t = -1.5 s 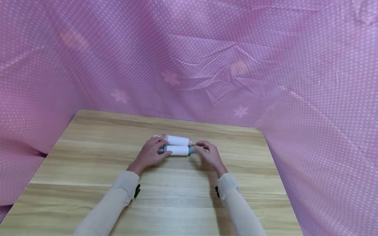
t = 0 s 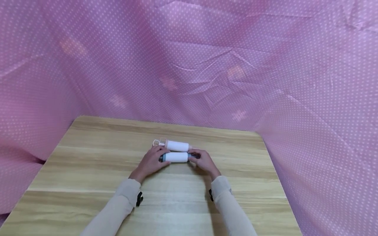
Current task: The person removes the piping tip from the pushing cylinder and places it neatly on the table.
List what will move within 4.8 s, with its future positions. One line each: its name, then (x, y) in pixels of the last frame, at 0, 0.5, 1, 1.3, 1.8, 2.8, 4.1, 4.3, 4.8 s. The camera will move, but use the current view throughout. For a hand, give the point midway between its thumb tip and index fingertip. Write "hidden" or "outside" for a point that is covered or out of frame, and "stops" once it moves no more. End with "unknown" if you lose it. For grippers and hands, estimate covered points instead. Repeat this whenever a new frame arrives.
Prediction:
blue piping tip: (194, 156) (195, 155) (195, 153) (196, 153) (200, 154) (200, 152) (199, 154) (201, 153) (203, 152)
left hand: (168, 157) (167, 156) (167, 154) (167, 154) (167, 152) (164, 149) stops
right hand: (185, 155) (185, 155) (187, 153) (188, 152) (189, 151) (189, 149) (188, 151) (190, 147) (190, 146)

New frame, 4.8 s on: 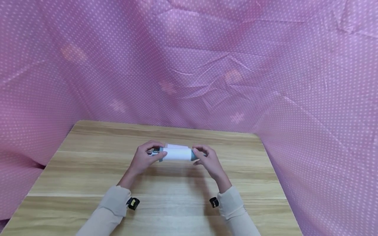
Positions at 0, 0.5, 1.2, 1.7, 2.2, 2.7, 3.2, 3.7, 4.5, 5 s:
white piping cylinder with blue handle: (175, 154) (175, 155) (176, 157) (174, 157) (174, 157) (173, 158) (174, 160) (172, 159) (162, 162) (153, 165)
left hand: (163, 150) (163, 149) (161, 150) (160, 151) (160, 151) (159, 152) (159, 153) (159, 153) (150, 154) (143, 158)
right hand: (190, 149) (188, 152) (189, 150) (188, 153) (188, 152) (188, 153) (188, 154) (187, 155) (189, 156) (190, 157)

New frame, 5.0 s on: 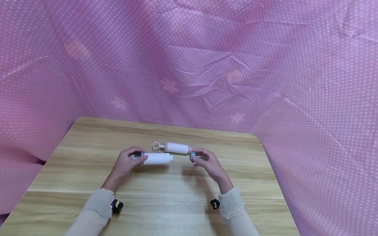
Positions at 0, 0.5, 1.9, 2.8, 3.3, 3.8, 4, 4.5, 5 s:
white piping cylinder with blue handle: (155, 159) (153, 160) (161, 210) stops
blue screw collar: (193, 156) (193, 157) (193, 157) (192, 152) (188, 150) (184, 150) stops
blue piping tip: (200, 157) (200, 158) (200, 158) (199, 152) (194, 150) (190, 150) (190, 150) (191, 156) (188, 154)
left hand: (144, 154) (141, 154) (141, 152) (160, 143) (176, 146) (181, 149) (181, 149) (182, 150) (179, 150)
right hand: (190, 155) (190, 156) (190, 156) (190, 152) (185, 150) (181, 151) (181, 151) (182, 155) (186, 155)

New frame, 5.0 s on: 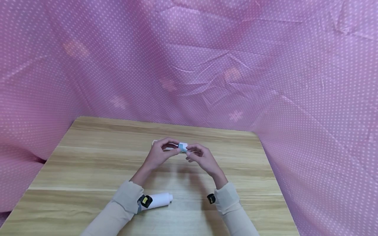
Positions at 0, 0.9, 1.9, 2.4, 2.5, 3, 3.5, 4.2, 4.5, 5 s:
blue piping tip: (186, 150) (185, 150) (186, 148) (184, 146) (184, 146) (180, 147) (179, 148) (178, 150) (177, 150) (175, 152)

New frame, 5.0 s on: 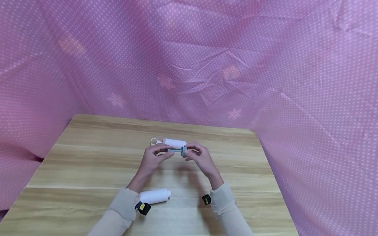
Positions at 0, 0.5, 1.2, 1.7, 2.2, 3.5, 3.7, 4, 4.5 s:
blue screw collar: (184, 151) (185, 152) (191, 153) (195, 156) (195, 158) stops
blue piping tip: (174, 151) (172, 153) (163, 153) (164, 154) (166, 156) (173, 158) stops
left hand: (170, 150) (166, 152) (158, 151) (160, 152) (162, 154) (169, 158) (169, 157) (169, 157) (167, 155)
right hand: (182, 149) (184, 149) (189, 151) (192, 153) (193, 156) stops

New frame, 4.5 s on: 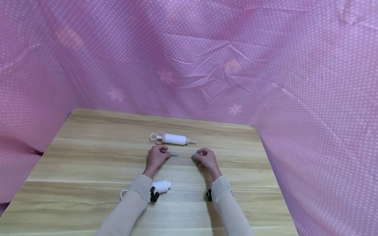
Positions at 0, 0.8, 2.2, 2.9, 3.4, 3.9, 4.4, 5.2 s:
left hand: (167, 151) (158, 135) (160, 135) (161, 133) stops
right hand: (192, 153) (188, 142) (185, 140) (187, 138) stops

